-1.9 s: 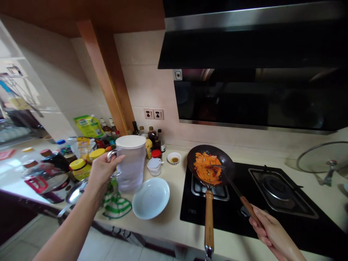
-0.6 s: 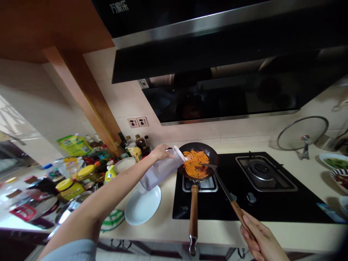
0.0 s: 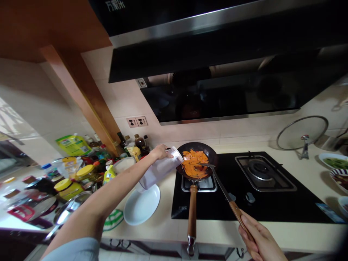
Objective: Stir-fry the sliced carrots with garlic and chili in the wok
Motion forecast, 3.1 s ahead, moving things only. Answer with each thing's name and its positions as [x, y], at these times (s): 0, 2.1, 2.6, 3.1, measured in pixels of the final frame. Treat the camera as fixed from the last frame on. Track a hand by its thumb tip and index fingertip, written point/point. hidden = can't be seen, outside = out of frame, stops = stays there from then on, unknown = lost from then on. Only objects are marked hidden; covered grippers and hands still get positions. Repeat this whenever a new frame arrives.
clear water pitcher with white lid: [162, 168] [113, 176] [113, 179] [113, 179]
metal spatula with wooden handle: [227, 195] hidden hidden [213, 156]
left hand: [173, 157]/[166, 154] [110, 172]/[102, 181] [114, 179]/[111, 188] [182, 199]/[181, 199]

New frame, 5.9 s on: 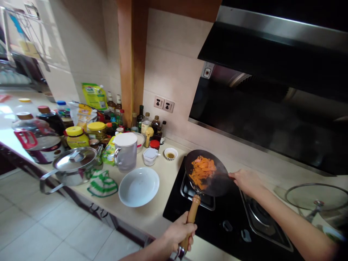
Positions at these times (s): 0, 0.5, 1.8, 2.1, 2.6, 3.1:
metal spatula with wooden handle: [224, 177] [218, 169] hidden [243, 212] [215, 180] [228, 206]
right hand: [238, 179]/[231, 179] [235, 173]/[226, 172] unknown

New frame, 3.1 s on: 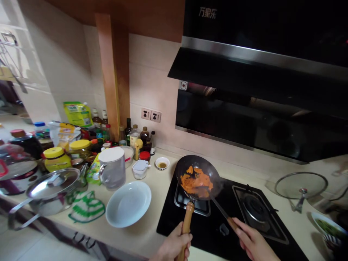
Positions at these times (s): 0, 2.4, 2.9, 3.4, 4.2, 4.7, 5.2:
metal spatula with wooden handle: [220, 209] [220, 188] [209, 177] [208, 176] [219, 174] [217, 176] [210, 177]
right hand: [237, 227]/[234, 218] [242, 183]/[232, 181] [227, 176]/[218, 175] [221, 181]/[215, 179] [234, 173]/[228, 176] [233, 176]/[227, 177] [226, 177]/[222, 181]

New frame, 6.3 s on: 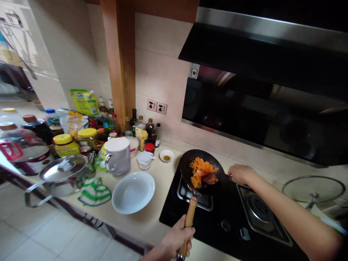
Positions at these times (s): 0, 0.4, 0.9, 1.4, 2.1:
metal spatula with wooden handle: [221, 178] [225, 173] [221, 165] [218, 171] [213, 182]
right hand: [234, 180]/[232, 183] [240, 171]/[236, 174] [239, 167]/[230, 167] unknown

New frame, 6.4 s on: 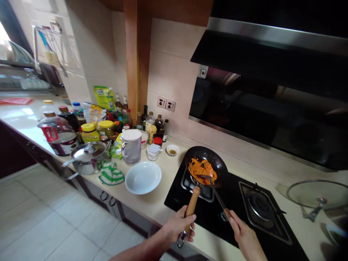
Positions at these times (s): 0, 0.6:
left hand: [198, 213]/[192, 213] [194, 219]/[189, 220]

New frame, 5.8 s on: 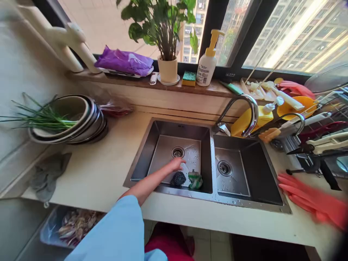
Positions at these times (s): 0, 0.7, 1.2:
green dishcloth: [195, 181] [193, 172] [191, 165]

